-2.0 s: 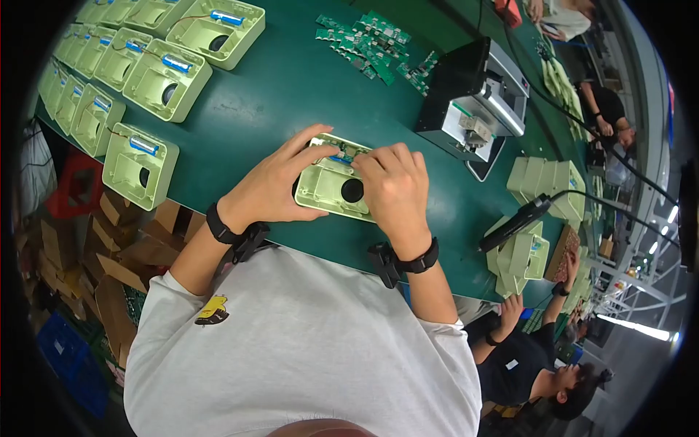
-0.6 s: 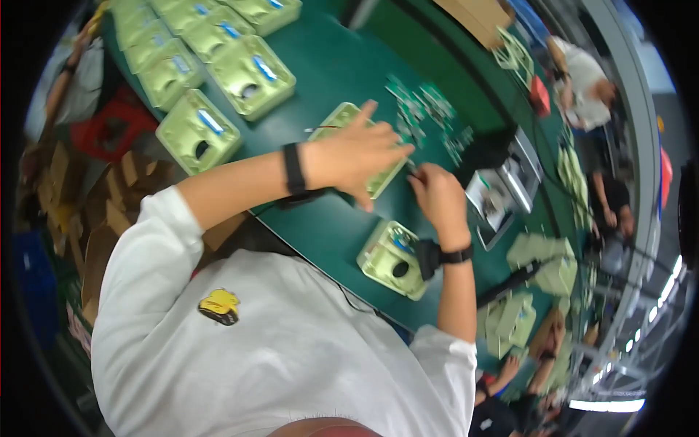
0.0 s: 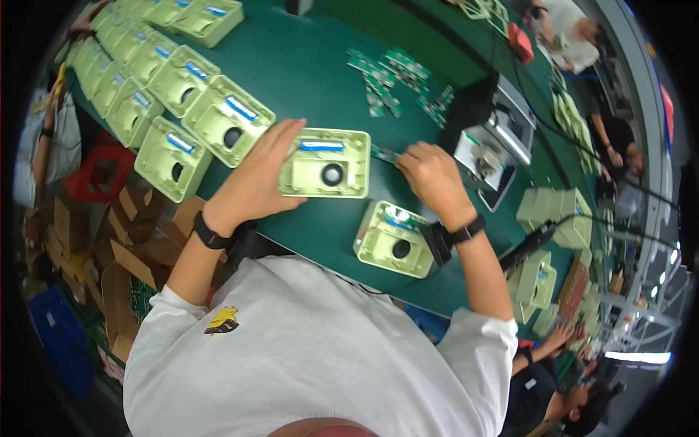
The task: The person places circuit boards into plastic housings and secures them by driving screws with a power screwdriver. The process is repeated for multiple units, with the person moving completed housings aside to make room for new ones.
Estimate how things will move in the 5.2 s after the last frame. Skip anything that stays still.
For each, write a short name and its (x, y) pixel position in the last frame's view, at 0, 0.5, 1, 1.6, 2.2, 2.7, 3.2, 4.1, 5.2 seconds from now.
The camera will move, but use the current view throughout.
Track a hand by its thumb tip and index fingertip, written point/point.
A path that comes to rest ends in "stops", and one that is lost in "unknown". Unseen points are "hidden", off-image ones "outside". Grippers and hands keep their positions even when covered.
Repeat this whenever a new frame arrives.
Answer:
light green plastic housing: (324, 163) (343, 178) (341, 178) (354, 183) (396, 196) stops
light green plastic housing: (228, 120) (228, 120) (228, 120) (228, 120) (262, 115) (330, 169) (316, 155) (306, 155) (298, 77)
light green plastic housing: (173, 160) (173, 160) (173, 160) (173, 160) (173, 160) (173, 160) (173, 160) (173, 160) (197, 175)
green circuit board: (388, 155) (343, 155) (338, 155) (390, 177) stops
green circuit board: hidden hidden hidden hidden (349, 104) (389, 111) (311, 139) (300, 132) (282, 66)
left hand: (296, 194)/(302, 121) (322, 215)/(327, 146) (320, 214)/(330, 159) (338, 218)/(347, 159) (239, 139)/(265, 71) (326, 208)/(315, 125) (312, 192)/(287, 141) (312, 192)/(289, 138) (178, 206)/(186, 160)
right hand: (403, 168)/(400, 163) (364, 169)/(364, 166) (365, 173)/(364, 174) (375, 131)/(374, 127) (376, 111)/(368, 97) (397, 118)/(401, 115) (337, 148)/(341, 146) (337, 145)/(332, 140) (358, 103)/(362, 102)

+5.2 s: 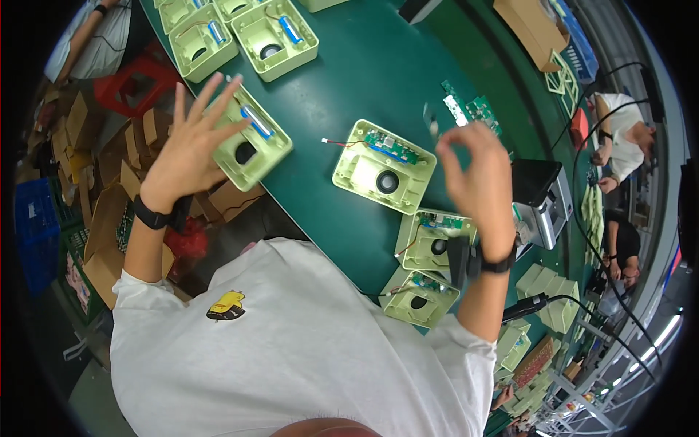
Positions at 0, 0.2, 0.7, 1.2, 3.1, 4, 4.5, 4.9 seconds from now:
light green plastic housing: (435, 240) (435, 240) (435, 240) (435, 240) (480, 261) (474, 265) stops
light green plastic housing: (248, 138) (279, 181) (318, 196) (320, 191) (438, 172) stops
green circuit board: (433, 123) (366, 205) (334, 173) (329, 163) (446, 153) stops
black power screwdriver: (524, 307) (524, 307) (524, 307) (524, 307) (570, 286) (561, 301) (568, 293) (546, 297)
left hand: (214, 161)/(242, 118) (260, 203)/(277, 167) (306, 221)/(308, 155) (306, 219)/(315, 164) (438, 254)/(472, 214) (429, 268)/(468, 224) stops
right hand: (445, 145)/(448, 145) (376, 218)/(379, 211) (354, 198)/(354, 192) (347, 182)/(349, 179) (565, 266)/(565, 266) (558, 272)/(558, 270) (567, 267)/(565, 266) (538, 273)/(537, 273)

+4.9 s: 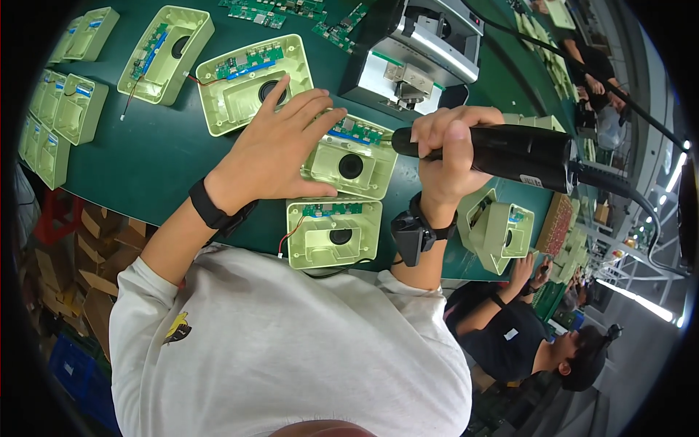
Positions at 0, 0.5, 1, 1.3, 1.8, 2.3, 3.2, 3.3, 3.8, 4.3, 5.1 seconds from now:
light green plastic housing: (352, 156) (347, 156) (370, 158) (364, 157) (364, 159) (367, 167) stops
black power screwdriver: (489, 151) (487, 158) (514, 133) (472, 135) (469, 138) (528, 133) (422, 220) (423, 216) (522, 141) (499, 248) (466, 243)
left hand: (330, 187)/(341, 111) (312, 183)/(335, 104) (326, 184)/(349, 111) (328, 183)/(346, 116) (326, 194)/(345, 134) (318, 193)/(332, 175) (314, 219)/(345, 167) (315, 227)/(343, 170) (309, 243)/(339, 179) (310, 241)/(340, 178) (311, 252)/(325, 182)
right hand: (453, 119)/(458, 120) (454, 127)/(460, 128) (482, 89)/(485, 91) (409, 100)/(424, 102) (406, 101)/(421, 103) (494, 89)/(495, 88) (346, 207)/(368, 198) (362, 199)/(381, 191) (497, 70)/(501, 70) (487, 209)/(481, 207) (438, 236)/(439, 227)

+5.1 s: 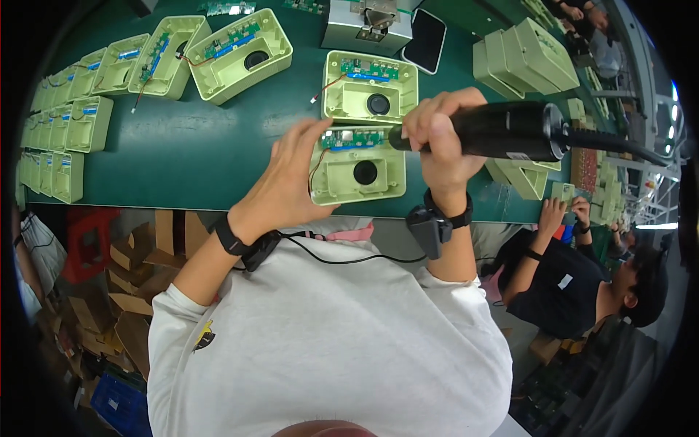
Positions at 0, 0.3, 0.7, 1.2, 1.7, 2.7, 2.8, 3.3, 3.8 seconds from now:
light green plastic housing: (357, 165) (391, 95) (431, 138) (517, 178) (525, 183) stops
light green plastic housing: (370, 88) (384, 109) (426, 119) (507, 187) (504, 178) (493, 153) stops
light green plastic housing: (238, 56) (238, 56) (238, 56) (238, 56) (247, 54) (347, 96) (347, 93) (362, 89) (358, 89)
green circuit board: (353, 139) (382, 68) (421, 113) (516, 163) hidden hidden hidden hidden hidden
green circuit board: (230, 39) (230, 39) (230, 39) (230, 39) (241, 40) (357, 76) (357, 76) (363, 74) (355, 72)
black power screwdriver: (483, 131) (582, 242) (520, 203) (548, 220) (572, 112) (458, 28) (458, 29) outside (433, 11)
left hand: (330, 208)/(327, 125) (342, 150)/(343, 70) (376, 166)/(391, 114) (481, 198)/(506, 160) (249, 101)/(238, 29) (328, 132)/(343, 78) (325, 131)/(342, 74) (340, 135)/(338, 56) (343, 135)/(338, 53)
right hand: (446, 119)/(447, 119) (598, 246)/(592, 225) (512, 183)/(504, 185) (551, 203)/(546, 197) (582, 108)/(569, 103) (413, 17)/(420, 25) (412, 16)/(418, 25) outside (372, 9)/(390, 4)

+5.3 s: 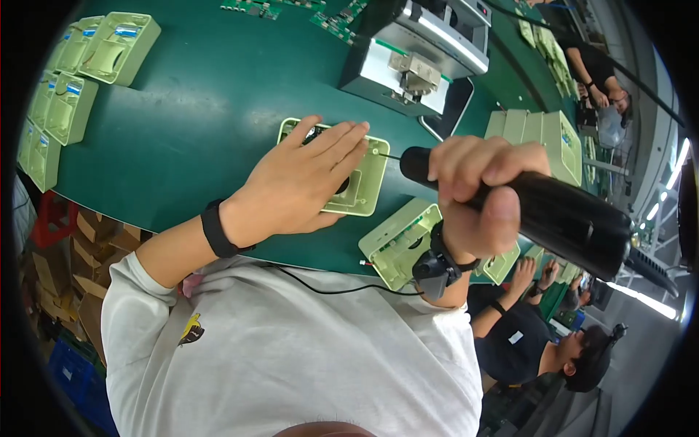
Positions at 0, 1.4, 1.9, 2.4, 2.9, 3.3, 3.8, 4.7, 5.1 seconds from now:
light green plastic housing: (334, 167) (376, 165) (373, 166) (379, 169) (432, 272) (450, 219) (502, 194) stops
light green plastic housing: (405, 241) (405, 241) (405, 241) (405, 241) (405, 241) (459, 239) (504, 214) (471, 185) (471, 185)
light green plastic housing: (119, 48) (119, 48) (119, 48) (119, 48) (119, 48) (119, 48) (119, 48) (119, 48) (191, 131)
light green plastic housing: (81, 45) (81, 45) (81, 45) (81, 45) (81, 45) (81, 45) (81, 45) (81, 45) (116, 107)
light green plastic housing: (71, 108) (71, 108) (71, 108) (71, 108) (71, 108) (71, 108) (71, 108) (73, 131) (121, 190)
green circuit board: (149, 51) (149, 51) (149, 51) (378, 139) (428, 239) (431, 165) (505, 176) (509, 180) (509, 180)
black power screwdriver: (522, 202) (514, 168) (497, 164) (498, 138) (508, 315) (480, 287) (474, 269) (489, 237) (489, 237)
left hand: (332, 204)/(352, 143) (348, 206)/(354, 97) (349, 208)/(354, 100) (341, 196)/(356, 128) (390, 279)/(402, 258) (391, 219)/(407, 188) (453, 195)/(483, 158) (107, 93)/(95, 70) (184, 154)/(149, 118)
right hand: (504, 200)/(504, 174) (472, 134)/(486, 126) (435, 134)/(441, 130) (479, 129)/(469, 123) (517, 298)/(507, 304) (485, 277)/(476, 279) (477, 256)/(473, 259) (307, 105)/(317, 75) (270, 68)/(263, 47)

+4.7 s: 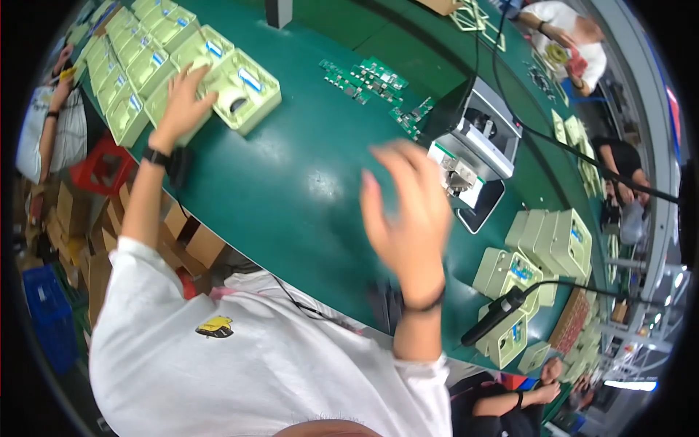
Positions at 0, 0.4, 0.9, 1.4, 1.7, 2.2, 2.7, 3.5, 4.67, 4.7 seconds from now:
light green plastic housing: (242, 92) (288, 165) (293, 179) (378, 239) (379, 239) (365, 229) stops
light green plastic housing: (203, 51) (226, 113) (235, 117) (235, 117) (235, 117) (235, 117) (297, 146) (292, 140) (302, 165) (303, 166)
light green plastic housing: (175, 107) (203, 181) (302, 256) stops
green circuit board: hidden (346, 116) (364, 184) (387, 220) (387, 215) (381, 207) (381, 207) hidden hidden hidden
green circuit board: hidden hidden hidden hidden hidden hidden (361, 126) (363, 138) (287, 136) (287, 137)
left hand: (210, 95)/(204, 68) (266, 180)/(248, 138) (246, 189)/(288, 127) (326, 250)/(381, 203) (328, 255)/(375, 212) (279, 189)/(335, 119) (267, 172)/(276, 106) (259, 168)/(262, 117) (271, 196)/(273, 132) (271, 196)/(274, 136)
right hand: (383, 179)/(397, 160) (353, 140)/(352, 121) (382, 204)/(383, 192) (395, 237)/(399, 232) (392, 237)/(398, 232) (383, 167)/(390, 158) (371, 111)/(379, 110) (370, 150)/(375, 141) (309, 145)/(306, 143) (309, 146)/(307, 144)

